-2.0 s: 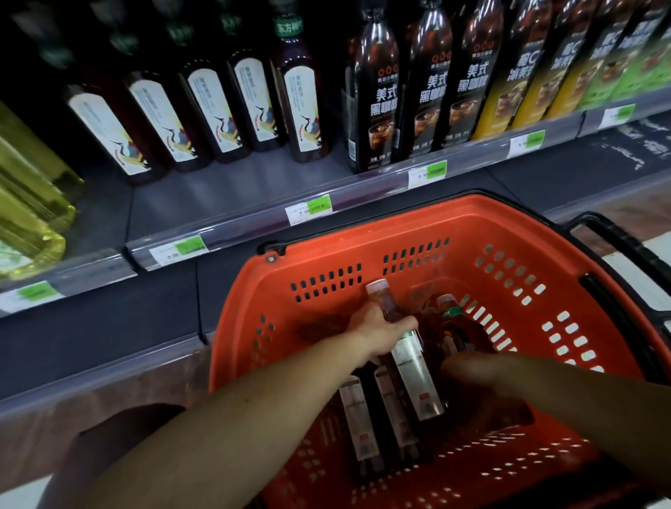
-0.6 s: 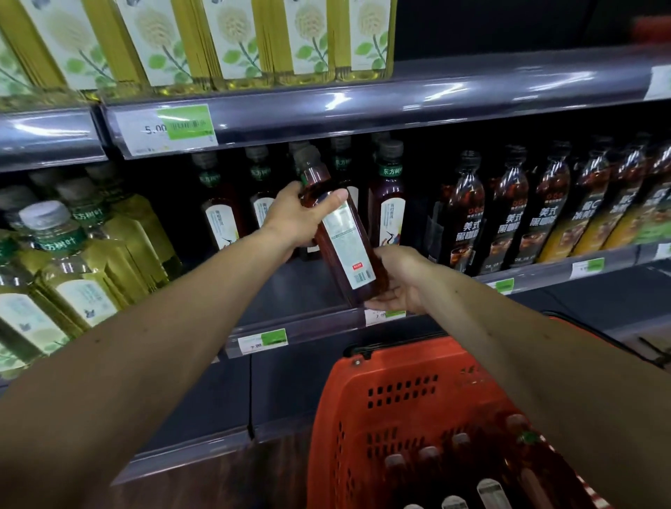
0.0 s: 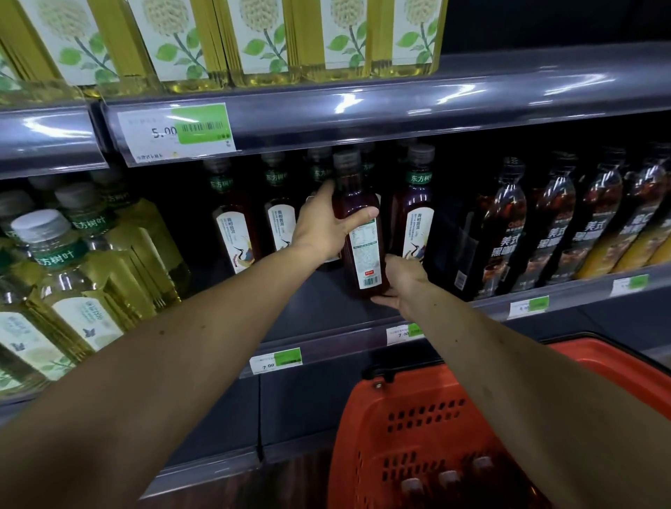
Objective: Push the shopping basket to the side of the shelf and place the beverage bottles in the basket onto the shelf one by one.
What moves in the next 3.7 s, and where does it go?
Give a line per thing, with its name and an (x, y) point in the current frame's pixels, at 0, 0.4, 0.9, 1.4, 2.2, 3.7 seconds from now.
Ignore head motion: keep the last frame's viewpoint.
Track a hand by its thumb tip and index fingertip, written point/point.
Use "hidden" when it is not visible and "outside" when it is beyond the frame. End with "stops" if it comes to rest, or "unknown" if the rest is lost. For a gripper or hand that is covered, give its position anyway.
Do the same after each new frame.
dark tea bottle with white label: (360, 226) (369, 227) (368, 229) (365, 234) (371, 233) (373, 219)
left hand: (376, 211)/(345, 192) (387, 221)/(352, 191) (378, 283)/(341, 246) (380, 276)/(353, 248) (396, 274)/(353, 251) (361, 259)/(352, 252)
right hand: (380, 259)/(383, 258) (390, 267)/(387, 269) (379, 289)/(370, 246) (382, 299)/(386, 245) (386, 305)/(389, 243) (368, 283)/(390, 239)

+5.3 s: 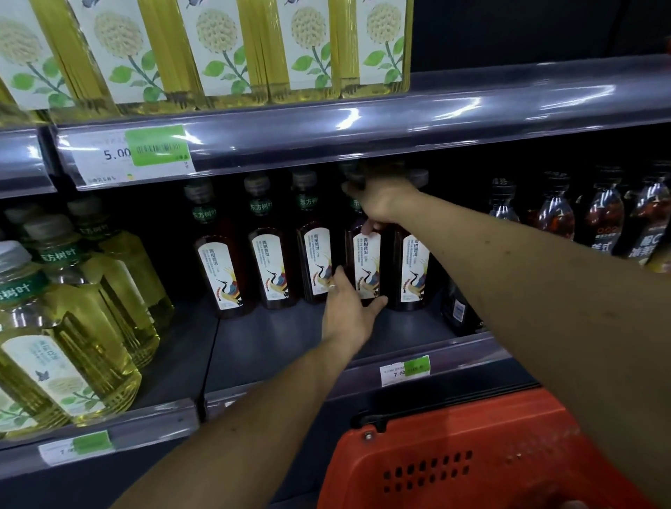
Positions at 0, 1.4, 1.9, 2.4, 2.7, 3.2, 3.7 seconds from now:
left hand: (383, 297)/(346, 269) (376, 302)/(350, 273) (376, 305)/(353, 275) (376, 303)/(349, 275) (374, 297)/(349, 272) (442, 400)/(422, 351) outside

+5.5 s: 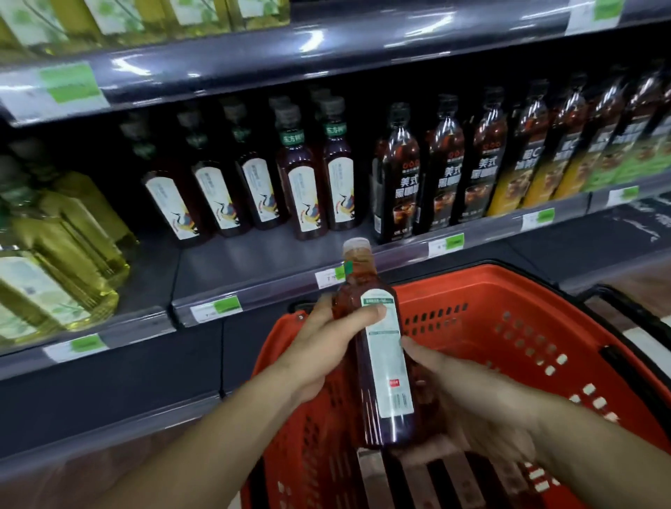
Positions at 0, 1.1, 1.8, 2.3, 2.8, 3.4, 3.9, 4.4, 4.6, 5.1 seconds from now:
dark tea bottle with white label: (380, 352) (254, 193) (260, 196) (254, 194) (261, 192) (260, 193) (264, 181) stops
left hand: (381, 313)/(370, 300) (265, 189)/(251, 173) (269, 225)/(255, 197) (279, 229)/(250, 212) (269, 232)/(258, 213) (276, 232)/(255, 206) (264, 223)/(245, 195) (262, 234)/(245, 195) stops
right hand: (400, 341)/(384, 377) (244, 233)/(267, 223) (258, 249)/(280, 216) (288, 252)/(285, 225) (281, 254)/(282, 231) (280, 254)/(282, 213) (269, 256)/(270, 215) (268, 253)/(278, 202) (262, 250)/(277, 200) (262, 251)/(278, 202)

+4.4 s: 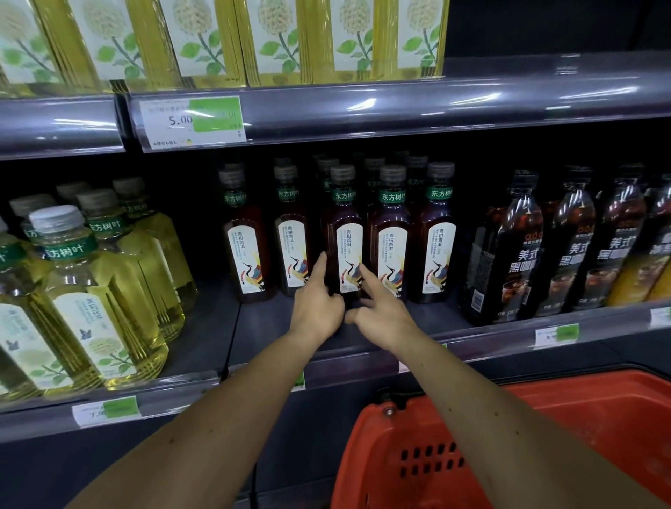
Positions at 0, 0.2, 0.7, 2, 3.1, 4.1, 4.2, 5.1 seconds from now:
dark tea bottle with white label: hidden hidden hidden outside outside outside outside (333, 263)
left hand: (335, 297)/(322, 252) (337, 295)/(323, 245) (334, 295)/(321, 247) outside/(518, 485) outside (526, 457)/(480, 434) (536, 426)/(495, 410) (321, 180)/(311, 200)
right hand: (345, 319)/(358, 263) (340, 316)/(356, 261) (340, 317)/(357, 263) outside outside outside outside (395, 317)/(379, 319)

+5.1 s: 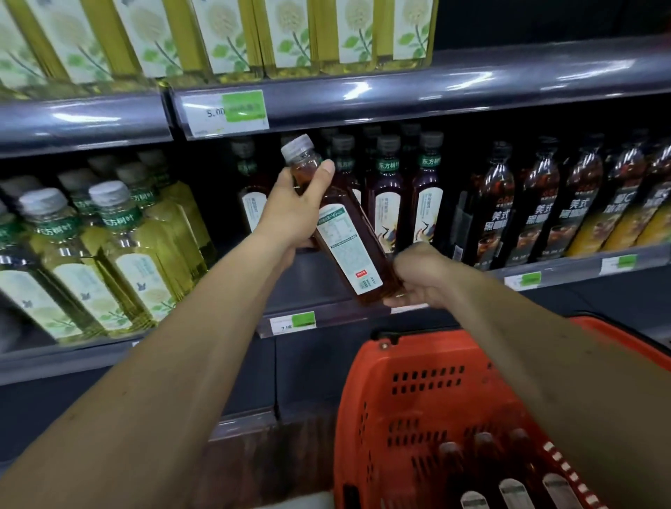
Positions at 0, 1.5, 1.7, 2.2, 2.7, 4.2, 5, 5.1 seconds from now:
dark tea bottle with white label: (342, 229) (294, 211) (296, 224) (304, 216) (300, 212) (309, 213) (365, 191) (365, 191)
left hand: (330, 159)/(321, 175) (323, 197)/(290, 186) (321, 231)/(287, 188) (320, 229)/(285, 208) (315, 233)/(280, 214) (307, 251)/(285, 227) (413, 188)/(413, 161) (420, 176)/(418, 145)
right hand: (390, 270)/(376, 272) (285, 254)/(322, 219) (283, 260)/(312, 223) (295, 260)/(322, 221) (310, 249)/(323, 208) (310, 265)/(325, 218) (427, 220)/(417, 200) (444, 195)/(435, 181)

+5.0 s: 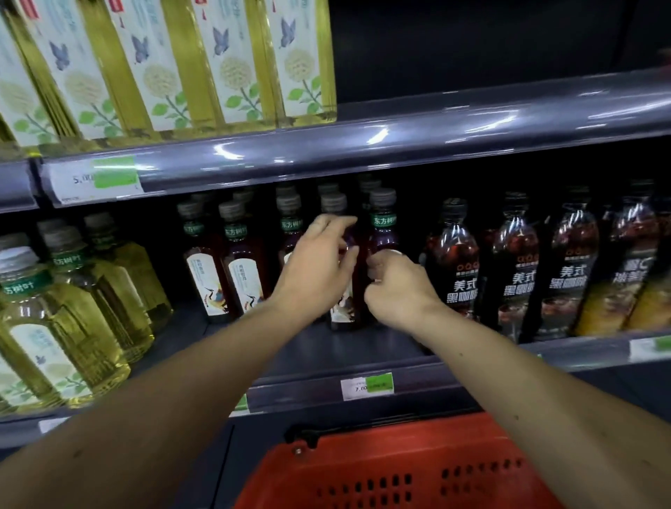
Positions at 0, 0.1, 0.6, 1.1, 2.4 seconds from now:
dark tea bottle with white label: (385, 252) (385, 252) (385, 252) (385, 252) (391, 287)
left hand: (352, 250)/(353, 220) (361, 236)/(360, 202) (371, 205)/(372, 190) (360, 210)/(374, 211) (326, 230)/(316, 220)
right hand: (369, 287)/(364, 262) (384, 259)/(379, 242) (366, 219)/(384, 202) (366, 206)/(390, 198) (362, 289)/(386, 193)

